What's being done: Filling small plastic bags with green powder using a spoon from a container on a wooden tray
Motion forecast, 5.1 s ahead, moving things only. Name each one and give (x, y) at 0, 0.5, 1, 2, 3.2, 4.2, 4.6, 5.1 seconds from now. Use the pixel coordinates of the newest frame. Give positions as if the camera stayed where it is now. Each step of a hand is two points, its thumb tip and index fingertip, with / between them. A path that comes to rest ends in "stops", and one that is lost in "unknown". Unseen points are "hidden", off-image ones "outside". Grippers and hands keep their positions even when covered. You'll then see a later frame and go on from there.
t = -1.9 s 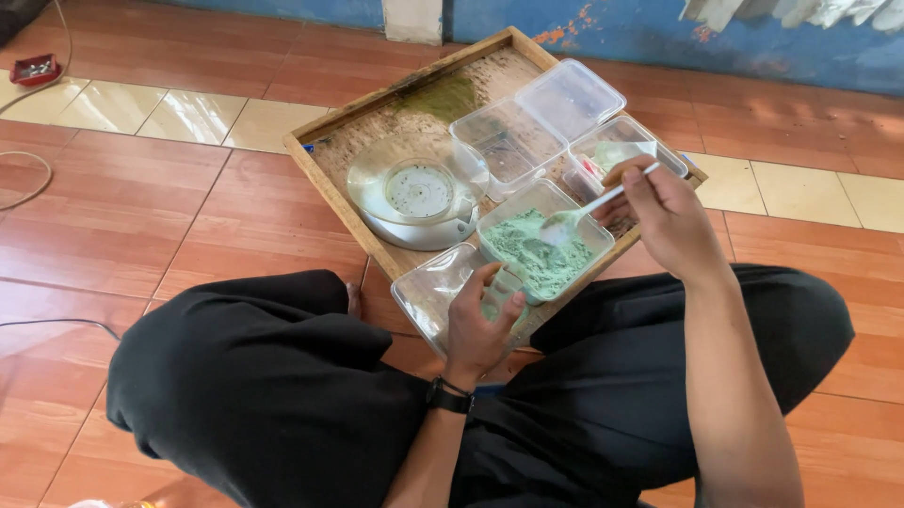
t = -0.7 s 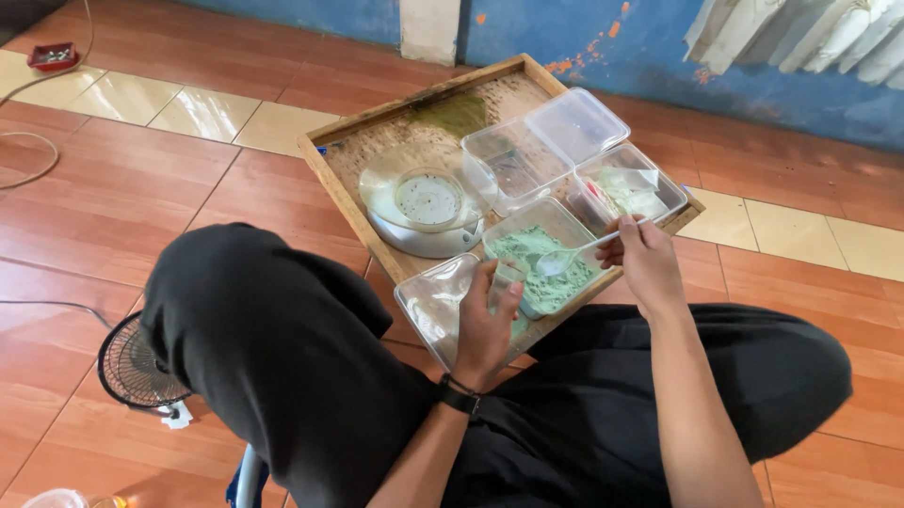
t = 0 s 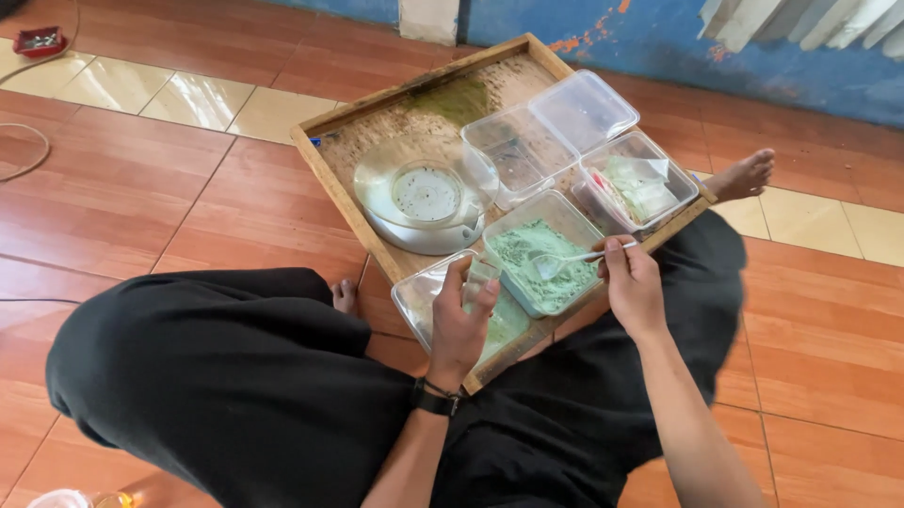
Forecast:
white plastic spoon: (579, 258) (588, 261) (586, 267) (604, 267) (585, 275) (578, 268) stops
small clear plastic bag: (479, 285) (508, 300) (507, 296) (502, 302) (500, 302) (399, 284) (408, 283) (452, 301)
left hand: (492, 281)/(477, 262) (537, 306)/(514, 276) (530, 300)/(508, 275) (533, 303)/(511, 273) (526, 312)/(503, 275) (415, 284)/(387, 262) (419, 284)/(395, 259) (465, 297)/(443, 265)
right hand: (611, 245)/(593, 256) (638, 247)/(618, 252) (629, 254)/(607, 264) (664, 264)/(642, 262) (643, 268)/(622, 268) (612, 266)/(598, 266) stops

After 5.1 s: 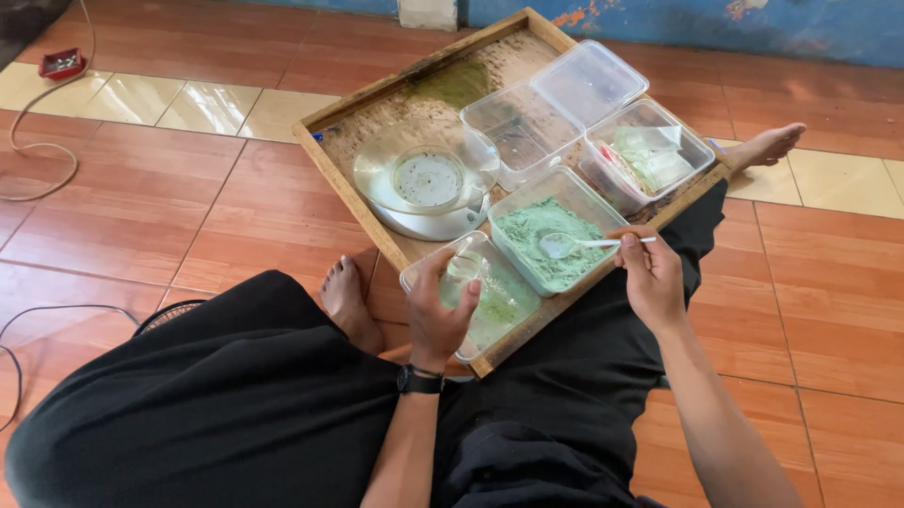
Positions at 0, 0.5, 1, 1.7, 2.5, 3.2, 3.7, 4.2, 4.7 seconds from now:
small clear plastic bag: (458, 279) (455, 275) (416, 270) (453, 279) (433, 273) (430, 265) (425, 268) (410, 260) (403, 268)
left hand: (470, 274)/(447, 245) (471, 275)/(451, 246) (428, 274)/(408, 247) (476, 279)/(455, 248) (449, 274)/(427, 245) (443, 271)/(427, 248) (435, 273)/(415, 245) (436, 271)/(402, 248) (421, 269)/(390, 249)
right hand: (625, 235)/(609, 238) (627, 234)/(610, 237) (627, 234)/(615, 233) (632, 234)/(618, 238) (633, 230)/(650, 205) (500, 442)/(444, 448) unknown

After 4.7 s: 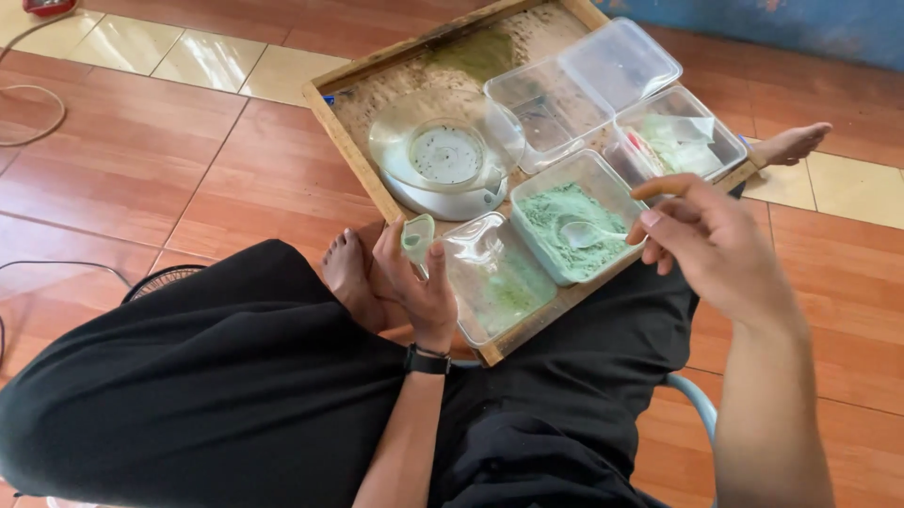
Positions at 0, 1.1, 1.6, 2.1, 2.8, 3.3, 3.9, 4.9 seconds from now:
white plastic spoon: (605, 234) (605, 234) (605, 234) (641, 220) (633, 215) (628, 222) stops
small clear plastic bag: (418, 243) (417, 243) (428, 243) (457, 230) (436, 227) (428, 210) (418, 209) (445, 198)
plastic container of green powder: (578, 219) (578, 219) (588, 215) (605, 199) (602, 196) (595, 203) stops
left hand: (438, 245)/(405, 222) (437, 246)/(402, 220) (446, 244)/(414, 216) (476, 231)/(454, 201) (447, 229)/(429, 205) (421, 201)/(414, 182) (398, 196)/(394, 179) (463, 198)/(436, 174)
right hand: (652, 221)/(634, 197) (627, 249)/(642, 236) (632, 246)/(643, 225) (652, 240)/(662, 215) (644, 236)/(668, 199) (640, 244)/(658, 205) (636, 246)/(654, 212) (638, 236)/(648, 223)

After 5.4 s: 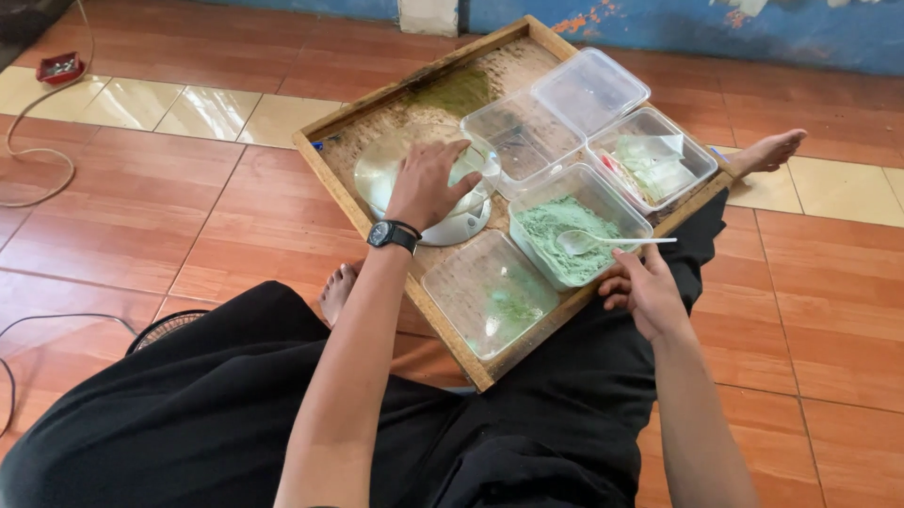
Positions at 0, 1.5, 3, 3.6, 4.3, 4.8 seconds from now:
white plastic spoon: (607, 241) (615, 232) (589, 302) (587, 307) (479, 263) (479, 267)
plastic container of green powder: (579, 226) (582, 212) (551, 268) (550, 273) (422, 247) (421, 251)
clear plastic lid: (590, 92) (590, 92) (585, 89) (596, 72) (595, 197) (585, 212)
left hand: (479, 177)/(466, 146) (554, 237)/(487, 217) (499, 298)/(445, 253) (498, 305)/(445, 255) (380, 306)/(321, 266) (373, 308)/(317, 267)
right hand: (618, 252)/(633, 238) (633, 253)/(645, 223) (597, 112)/(604, 141) (620, 89)/(618, 86) (638, 256)/(659, 201) (653, 251)/(658, 213)

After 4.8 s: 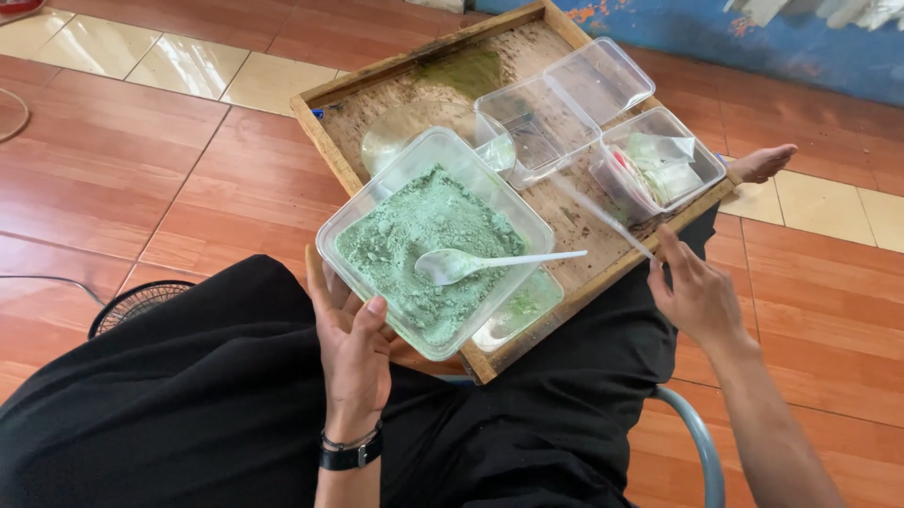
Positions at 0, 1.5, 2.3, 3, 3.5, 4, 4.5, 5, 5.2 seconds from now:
white plastic spoon: (489, 262) (517, 273) (616, 240) (608, 236) (608, 234) (615, 233) (615, 233) (611, 238) (606, 235)
plastic container of green powder: (434, 243) (469, 251) (587, 228) (580, 224) stops
left hand: (379, 302)/(315, 250) (414, 302)/(348, 244) (570, 252)/(531, 243) (516, 263)/(511, 269) (516, 272)/(508, 288) (550, 433)/(557, 422) (468, 473)/(492, 437) (496, 264)/(485, 225) (492, 200)/(484, 159)
right hand: (660, 258)/(675, 222) (582, 274)/(581, 266) (644, 242)/(625, 219) (636, 238)/(631, 239) (656, 220)/(646, 215) (665, 222)/(651, 217) (663, 224)/(649, 224) (659, 230)/(652, 219) (654, 226)/(648, 215)

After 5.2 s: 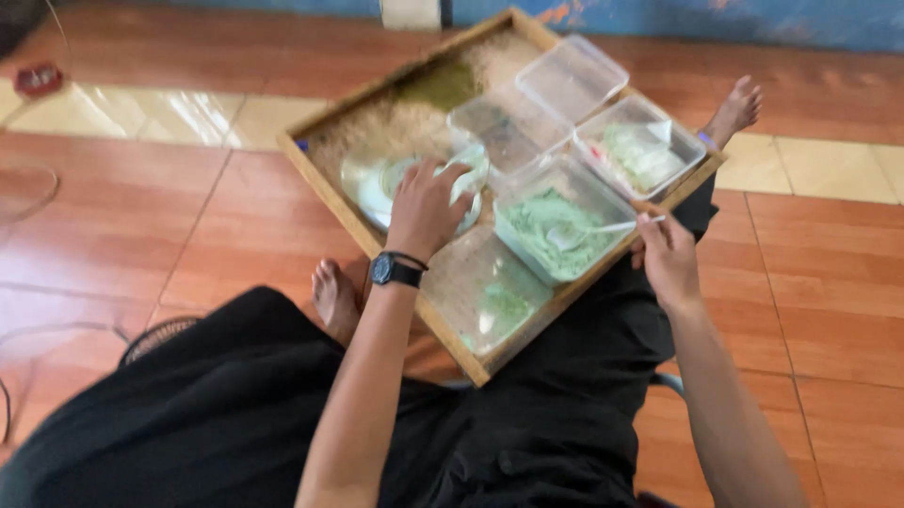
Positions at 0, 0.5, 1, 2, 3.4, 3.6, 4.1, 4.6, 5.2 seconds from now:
small clear plastic bag: (468, 172) (460, 174) (460, 174) (469, 173) (443, 273) (446, 274) (460, 274) (480, 273) (501, 272)
left hand: (476, 208)/(464, 169) (485, 457)/(510, 401) (517, 443)/(517, 410) (476, 198)/(457, 148) (428, 262)/(448, 236) (438, 265)/(452, 241) (469, 278)/(458, 252) (499, 282)/(475, 249) (520, 282)/(500, 253)
right hand: (642, 216)/(637, 205) (647, 217)/(639, 204) (640, 219)/(633, 210) (647, 217)/(642, 205) (634, 223)/(633, 208) (648, 221)/(637, 213) (623, 212)/(611, 214) (656, 215)/(641, 216) (648, 221)/(638, 218)

